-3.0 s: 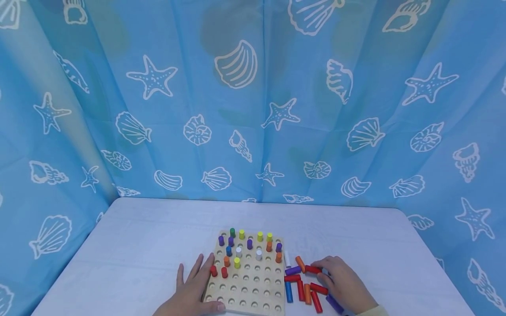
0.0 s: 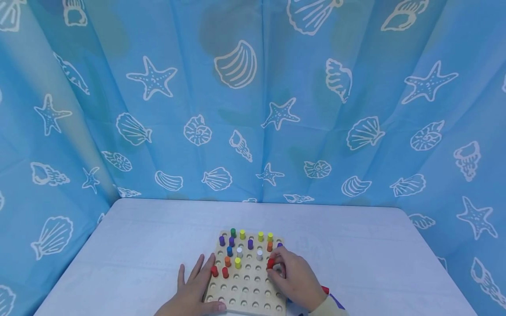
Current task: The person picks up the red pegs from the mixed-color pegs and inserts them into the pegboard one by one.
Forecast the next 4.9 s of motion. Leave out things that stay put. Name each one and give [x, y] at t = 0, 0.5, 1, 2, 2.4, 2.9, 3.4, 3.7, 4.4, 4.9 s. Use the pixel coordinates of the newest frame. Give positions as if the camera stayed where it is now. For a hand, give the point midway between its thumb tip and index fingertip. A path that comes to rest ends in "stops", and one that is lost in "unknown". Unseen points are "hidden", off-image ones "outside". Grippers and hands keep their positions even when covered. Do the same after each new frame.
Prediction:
red peg: [270, 263] [262, 263] [253, 263] [241, 268] [238, 271] stops
right hand: [271, 259] [262, 260] [254, 260] [242, 266] [241, 269] [240, 270] [240, 270] [240, 271] [245, 269] [260, 266]

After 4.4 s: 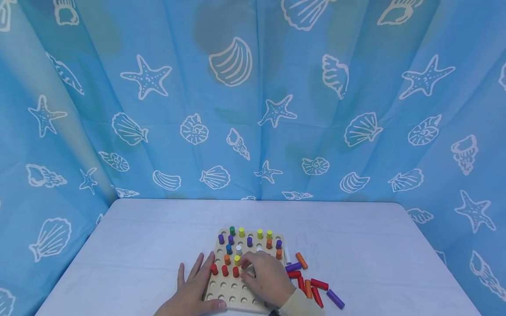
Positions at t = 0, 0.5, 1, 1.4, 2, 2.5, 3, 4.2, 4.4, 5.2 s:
right hand: [244, 267] [259, 263] [279, 262] [292, 263] [307, 266] [315, 269] [315, 276] stops

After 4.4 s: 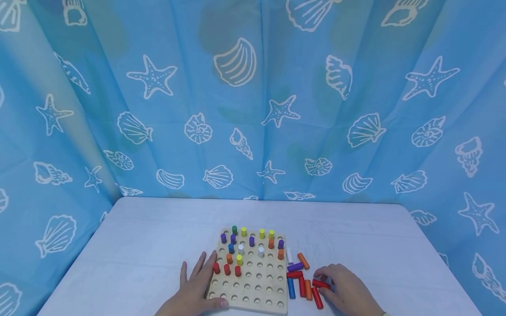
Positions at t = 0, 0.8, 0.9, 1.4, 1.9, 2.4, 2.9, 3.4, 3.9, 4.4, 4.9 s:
red peg: [321, 284] [319, 279] [319, 278] [317, 276] [310, 275] [305, 273] [300, 272] [292, 273] [286, 272] [280, 271] [274, 271]
right hand: [316, 281] [315, 278] [315, 277] [312, 274] [308, 272] [303, 269] [298, 269] [290, 271] [284, 269] [279, 268] [275, 267]

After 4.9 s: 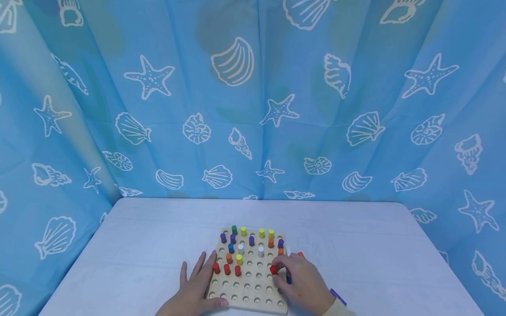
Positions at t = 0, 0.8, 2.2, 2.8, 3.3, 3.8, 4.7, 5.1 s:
red peg: [274, 270] [268, 268] [253, 270] [251, 269] stops
right hand: [274, 267] [268, 266] [255, 266] [253, 266] stops

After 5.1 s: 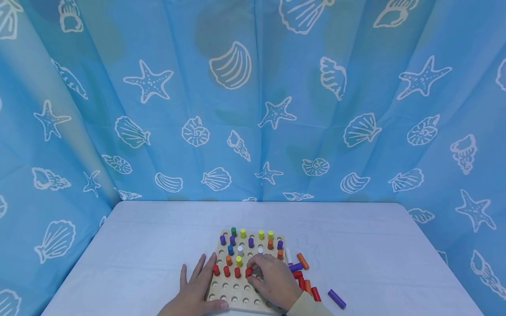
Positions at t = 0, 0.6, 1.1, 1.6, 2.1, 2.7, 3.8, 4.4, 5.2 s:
right hand: [251, 269] [256, 266] [266, 264] [278, 265] [293, 268] [306, 273] [310, 287] [311, 291] [313, 291]

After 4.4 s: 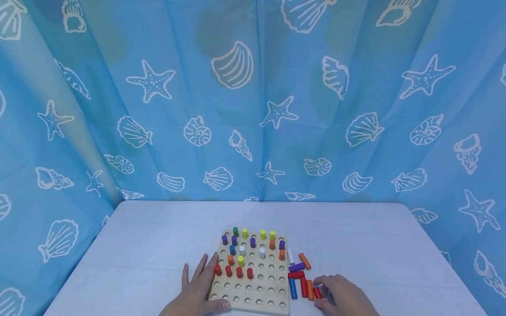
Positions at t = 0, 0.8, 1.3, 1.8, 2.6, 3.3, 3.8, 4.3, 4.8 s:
red peg: [318, 295] [319, 293] [318, 292] [316, 288] [310, 283] [305, 279] [300, 275] [295, 273] [290, 273]
right hand: [313, 291] [315, 291] [315, 289] [313, 286] [309, 280] [305, 277] [298, 273] [294, 271] [289, 270]

